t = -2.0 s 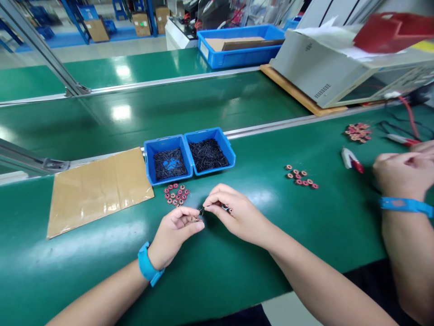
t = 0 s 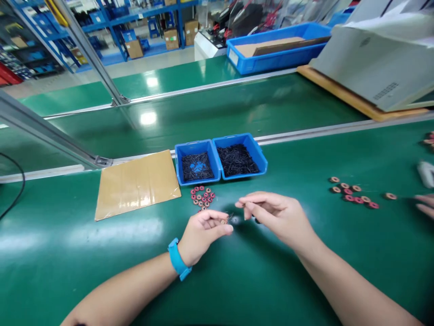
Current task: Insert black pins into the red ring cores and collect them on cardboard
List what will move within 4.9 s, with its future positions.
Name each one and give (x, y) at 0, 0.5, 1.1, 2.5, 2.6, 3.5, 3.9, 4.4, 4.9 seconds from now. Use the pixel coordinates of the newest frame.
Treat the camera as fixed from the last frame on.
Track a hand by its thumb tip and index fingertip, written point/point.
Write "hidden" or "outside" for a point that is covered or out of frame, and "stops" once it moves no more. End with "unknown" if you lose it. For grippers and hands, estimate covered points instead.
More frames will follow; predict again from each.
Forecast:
right hand: (242, 205)/(238, 205) (233, 214)/(227, 214) (231, 219)/(223, 222) (233, 227)/(231, 228) (232, 225)/(232, 228) (235, 213)/(232, 214) (233, 220)/(230, 221) (234, 215)/(232, 222) (234, 216)/(228, 219)

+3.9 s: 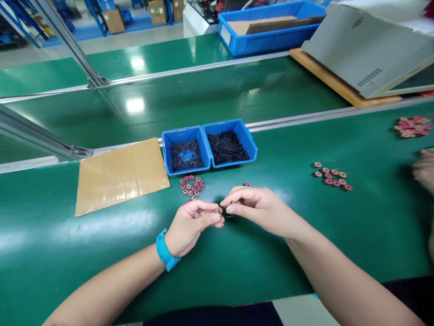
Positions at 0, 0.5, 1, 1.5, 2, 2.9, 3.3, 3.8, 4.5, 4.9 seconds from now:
red ring core: (218, 212) (217, 211) (218, 212) (218, 211) (217, 209) (219, 211) (194, 216) (184, 200) stops
black pin: hidden hidden hidden hidden hidden hidden (257, 179) (269, 169) (230, 199) (227, 200)
left hand: (221, 217)/(216, 209) (220, 217)/(217, 206) (221, 216)/(220, 208) (220, 217)/(221, 207) (217, 211)/(220, 202) (222, 216)/(222, 208) (198, 221)/(195, 217) (231, 208)/(230, 198) (228, 215)/(223, 208) (227, 216)/(223, 208)
right hand: (225, 209)/(221, 209) (225, 204)/(223, 210) (225, 205)/(219, 208) (225, 202)/(222, 208) (231, 200)/(218, 204) (225, 204)/(225, 212) (249, 185)/(251, 170) (263, 171)/(265, 166) (231, 193)/(229, 189) (228, 195)/(228, 193)

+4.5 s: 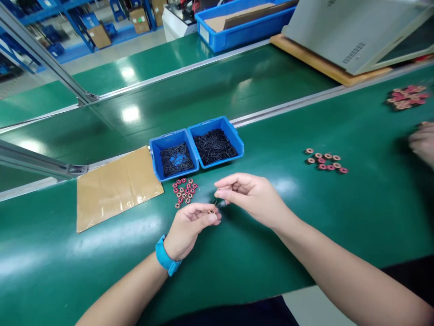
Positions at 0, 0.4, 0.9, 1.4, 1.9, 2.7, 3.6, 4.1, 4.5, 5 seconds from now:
red ring core: (212, 211) (212, 211) (212, 212) (211, 209) (210, 211) (208, 208) (200, 203) (197, 200) stops
red ring core: hidden hidden hidden hidden hidden hidden hidden (236, 196) (216, 216) (201, 214)
black pins: hidden hidden hidden hidden hidden hidden hidden (230, 142) (229, 163) (209, 189)
left hand: (216, 216)/(213, 209) (215, 217)/(212, 209) (212, 216)/(212, 209) (209, 213)/(213, 206) (209, 213)/(213, 207) (207, 209)/(212, 201) (200, 209)/(199, 202) (239, 199)/(241, 194) (218, 220)/(219, 211) (201, 215)/(205, 209)
right hand: (215, 194)/(215, 190) (214, 196)/(215, 194) (214, 199)/(213, 198) (216, 198)/(214, 197) (213, 201)/(217, 205) (226, 189)/(213, 190) (217, 146)/(216, 151) (218, 141)/(215, 145) (230, 165)/(229, 164) (211, 193)/(209, 188)

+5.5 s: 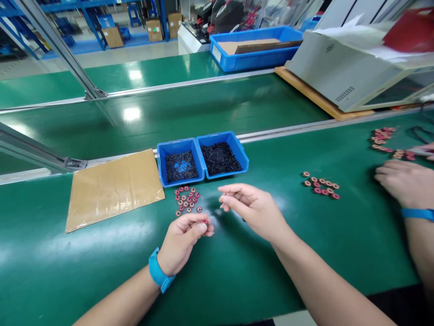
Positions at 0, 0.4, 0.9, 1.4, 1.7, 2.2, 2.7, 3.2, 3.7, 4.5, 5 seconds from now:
red ring core: (205, 224) (205, 223) (207, 224) (209, 225) (209, 224) (210, 225) (209, 224) (209, 223) (205, 223) (177, 216) (177, 216)
black pins: (223, 194) (207, 217) (224, 196) (211, 212) (211, 212) (211, 213) (214, 210) (209, 215) hidden hidden hidden
left hand: (205, 225)/(206, 218) (208, 227)/(202, 218) (207, 226)/(206, 218) (208, 226)/(208, 218) (208, 226)/(208, 219) (207, 225)/(208, 219) (207, 225)/(207, 219) (208, 226)/(208, 219) (205, 223)/(205, 213) (180, 223)/(168, 217) (233, 235)/(227, 223)
right hand: (222, 200)/(218, 195) (209, 219)/(206, 219) (221, 197)/(223, 196) (214, 207)/(212, 205) (213, 207)/(212, 206) (213, 208)/(211, 207) (217, 206)/(213, 205) (213, 213)/(208, 217) (214, 220)/(200, 218) (225, 193)/(220, 192) (248, 178)/(245, 176)

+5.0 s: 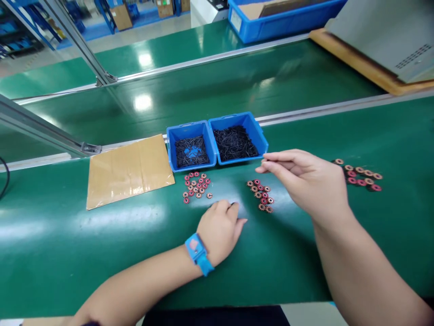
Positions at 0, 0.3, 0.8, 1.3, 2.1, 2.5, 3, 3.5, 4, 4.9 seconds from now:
red ring core: hidden hidden (234, 204) (227, 209) (227, 208) (225, 204) (223, 201) (212, 203) (211, 198) hidden
red ring core: hidden hidden hidden hidden hidden hidden hidden hidden (265, 204) (225, 208)
left hand: (245, 222)/(239, 210) (267, 211)/(258, 202) (234, 213)/(235, 202) (224, 210)/(225, 203) (223, 208)/(224, 202) (222, 207)/(223, 198) (222, 204)/(224, 194) (204, 210)/(199, 203) (275, 210)/(266, 204) (225, 209)/(226, 204)
right hand: (266, 163)/(263, 160) (270, 160)/(268, 157) (249, 183)/(250, 182) (232, 191)/(231, 187) (228, 195)/(227, 196) (228, 196)/(224, 203) (247, 189)/(231, 183) (290, 156)/(287, 150) (295, 150)/(292, 144) (234, 190)/(235, 189)

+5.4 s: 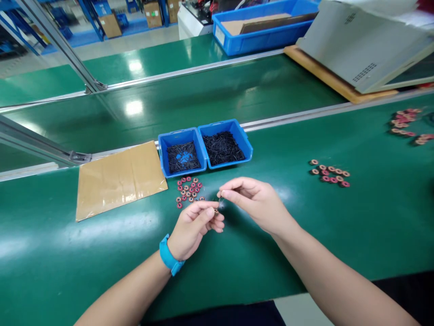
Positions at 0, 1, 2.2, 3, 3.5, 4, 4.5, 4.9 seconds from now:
red ring core: (216, 212) (216, 209) (211, 206) (197, 211) (195, 207) (195, 207) hidden hidden
red ring core: hidden hidden hidden hidden hidden hidden (229, 195) (209, 208)
left hand: (214, 210)/(218, 207) (213, 209)/(216, 206) (206, 206)/(213, 198) (196, 216)/(195, 209) (234, 189)/(234, 184) (242, 188)/(234, 173) (232, 198)/(234, 190) (213, 212)/(213, 201)
right hand: (221, 194)/(221, 191) (220, 198)/(218, 199) (221, 205)/(211, 205) (221, 152)/(218, 154) (224, 140)/(220, 142) (231, 135)/(223, 135) (236, 147)/(231, 145) (226, 194)/(222, 194)

